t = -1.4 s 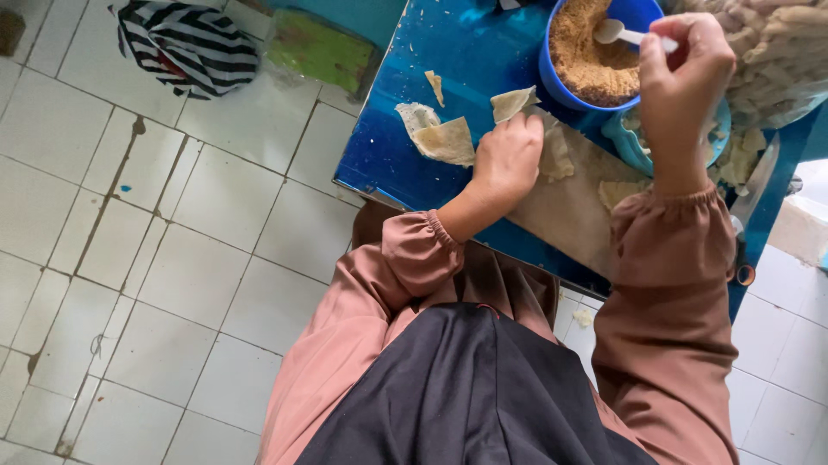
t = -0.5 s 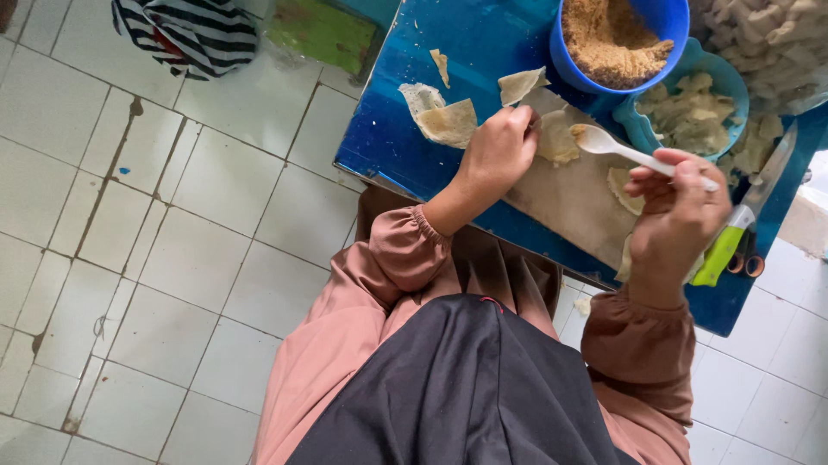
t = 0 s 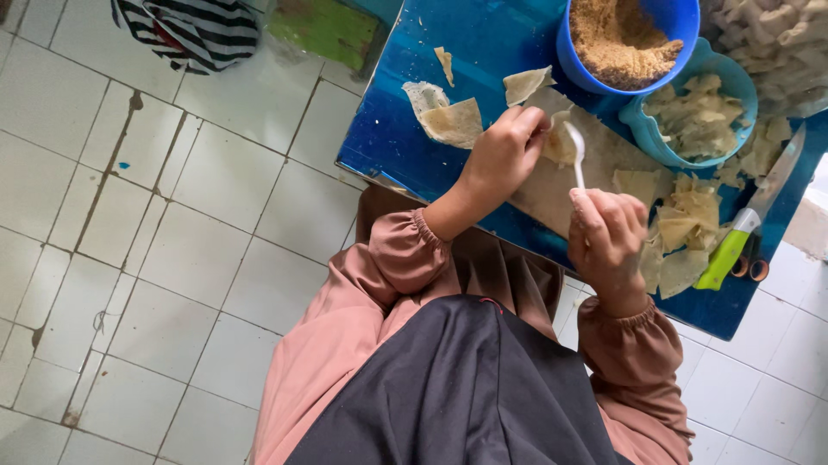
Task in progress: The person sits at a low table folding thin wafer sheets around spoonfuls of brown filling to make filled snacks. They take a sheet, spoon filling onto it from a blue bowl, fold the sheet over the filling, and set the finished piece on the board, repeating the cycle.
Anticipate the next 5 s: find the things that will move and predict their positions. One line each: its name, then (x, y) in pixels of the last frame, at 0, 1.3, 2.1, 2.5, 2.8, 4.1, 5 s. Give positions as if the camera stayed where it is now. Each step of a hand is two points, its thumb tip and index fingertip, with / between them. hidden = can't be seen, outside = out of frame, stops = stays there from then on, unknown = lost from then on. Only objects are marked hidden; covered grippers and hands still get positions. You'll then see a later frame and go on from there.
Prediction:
white plastic spoon: (578, 161) (665, 60) stops
thin wafer sheet: (559, 137) (559, 129) (558, 131) (561, 127) (563, 132) (560, 150) (545, 152)
left hand: (544, 134)/(542, 127) (543, 164)/(557, 135) (532, 161)/(543, 144) (538, 151)/(544, 143) (551, 136)/(545, 129) (539, 152)/(540, 148) (508, 158)/(528, 118)
right hand: (584, 202)/(580, 191) (566, 141)/(575, 137) (560, 165)/(558, 148) (562, 139)/(570, 136) (561, 142)/(570, 141) (557, 166)/(561, 155) (553, 173)/(556, 150)

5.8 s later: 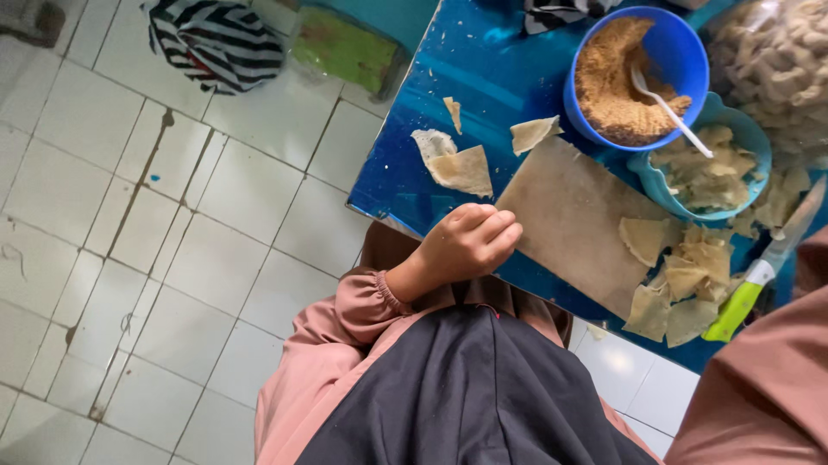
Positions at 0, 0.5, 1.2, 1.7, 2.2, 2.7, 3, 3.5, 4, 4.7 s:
thin wafer sheet: (462, 171) (475, 175) (544, 195) (547, 211) (541, 218) (556, 231) stops
thin wafer sheet: (533, 133) (533, 133) (533, 133) (533, 133) (544, 153) (556, 174) (551, 176) (549, 188) (552, 190) (558, 192)
left hand: (509, 238)/(518, 227) (470, 159)/(468, 151) (525, 189)/(533, 167) (535, 167)/(533, 151) unknown

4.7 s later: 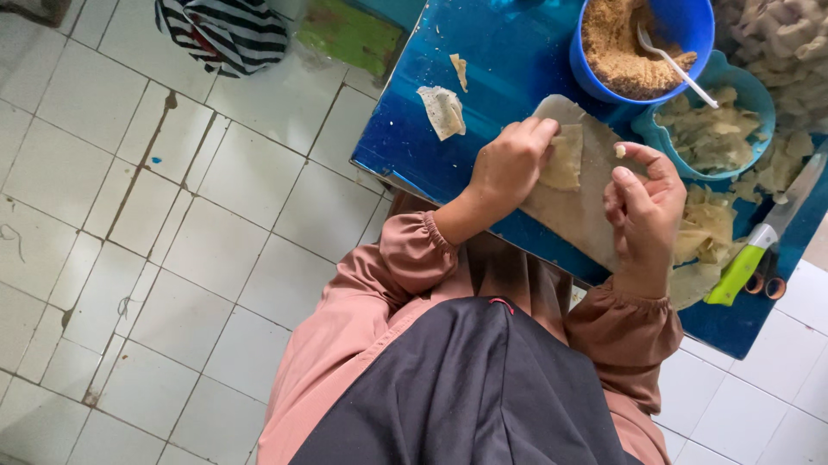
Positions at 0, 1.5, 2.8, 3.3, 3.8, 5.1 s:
thin wafer sheet: (561, 158) (560, 167) (563, 153) (550, 109) (540, 162) (563, 164)
left hand: (551, 146)/(553, 129) (542, 156)/(561, 130) (560, 113)/(563, 97) (547, 99)/(545, 94) (550, 205)/(557, 176) (534, 173)/(541, 160)
right hand: (617, 172)/(621, 151) (587, 162)/(615, 130) (566, 183)/(601, 133) (543, 180)/(578, 131) (557, 185)/(606, 144) (608, 184)/(597, 151)

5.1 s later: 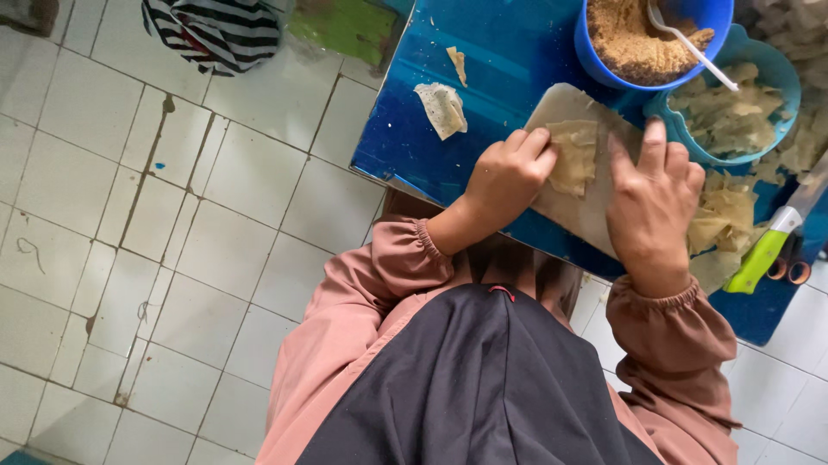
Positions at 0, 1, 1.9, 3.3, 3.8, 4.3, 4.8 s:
white plastic spoon: (692, 48) (692, 48) (700, 31) (646, 252) (662, 230) (717, 85) (717, 85)
thin wafer sheet: (572, 152) (574, 152) (560, 134) (586, 204) (599, 210) stops
left hand: (542, 164)/(548, 150) (545, 120)/(552, 112) (524, 132)/(531, 128) (565, 202)/(581, 172) (584, 210)/(597, 187) (587, 207)/(581, 202) (584, 210)/(579, 204)
right hand: (620, 171)/(607, 138) (702, 171)/(704, 144) (759, 2)/(737, 7) (659, 267)/(650, 255) (652, 265)/(652, 252) (720, 115)/(719, 121) (616, 226)/(624, 229)

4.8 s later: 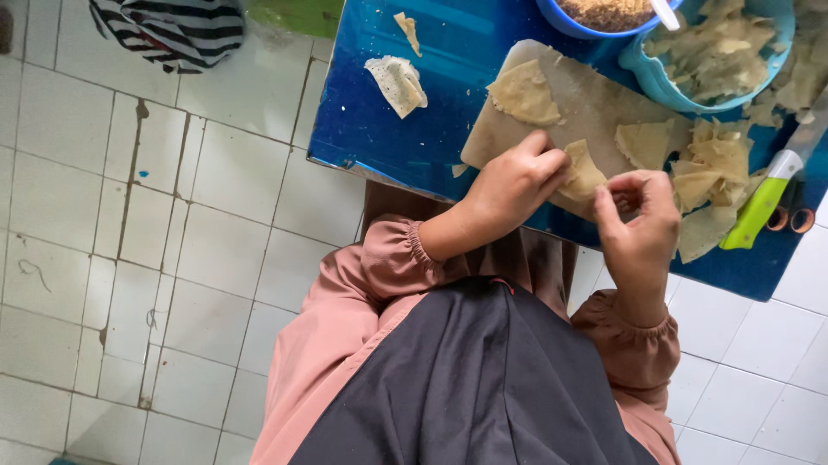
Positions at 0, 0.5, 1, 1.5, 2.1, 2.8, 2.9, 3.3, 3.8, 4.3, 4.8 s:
white plastic spoon: (664, 12) (664, 12) (664, 12) (664, 12) (664, 12) (664, 12) (664, 12) (664, 12) (664, 12) outside outside
thin wafer sheet: (524, 93) (524, 93) (524, 93) (524, 93) (524, 93) (524, 93) (524, 93) (534, 87) (600, 105) (551, 130) (560, 123)
thin wafer sheet: (581, 173) (575, 164) (580, 169) (579, 163) (570, 162) (575, 145) (576, 136) (792, 1) hidden hidden hidden
left hand: (566, 174)/(561, 168) (555, 179)/(566, 169) (567, 172)/(567, 161) (566, 160)/(560, 152) (546, 185)/(556, 170) (540, 131)/(549, 89) (521, 105)/(522, 59) (511, 86)/(503, 66) (586, 104)/(576, 96) (539, 113)/(534, 106) (534, 124)/(526, 121)
right hand: (602, 188)/(611, 190) (577, 188)/(580, 176) (584, 178)/(588, 175) (583, 173)/(583, 171) (571, 182)/(575, 175) (577, 162)/(586, 144) (577, 149)/(585, 138) (761, 49)/(766, 42) outside outside outside

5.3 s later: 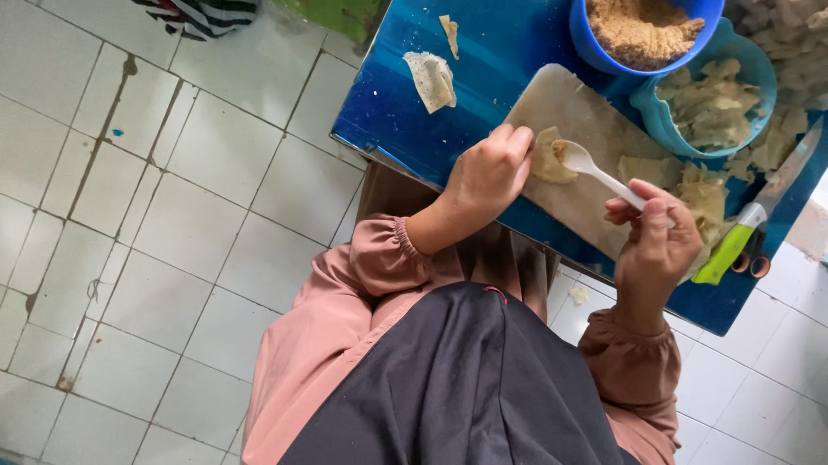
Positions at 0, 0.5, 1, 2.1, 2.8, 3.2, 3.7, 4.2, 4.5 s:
white plastic spoon: (615, 186) (622, 144) (646, 25) stops
thin wafer sheet: (552, 156) (556, 155) (554, 154) (549, 141) (552, 140) (552, 141) (549, 135) (560, 138) (554, 127)
left hand: (530, 151)/(524, 147) (546, 153)/(541, 148) (546, 157)/(538, 151) (519, 167)/(526, 160) (534, 154)/(529, 150) (529, 153)/(530, 148) (525, 151)/(531, 144) (528, 157)/(548, 120) (538, 144)/(556, 106)
right hand: (656, 198)/(637, 185) (626, 195)/(625, 179) (620, 138)/(631, 133) (551, 182)/(547, 159) (549, 159)/(552, 154) (547, 160)/(549, 154) (549, 160)/(555, 149) (563, 158)/(560, 137) (556, 146)/(558, 126)

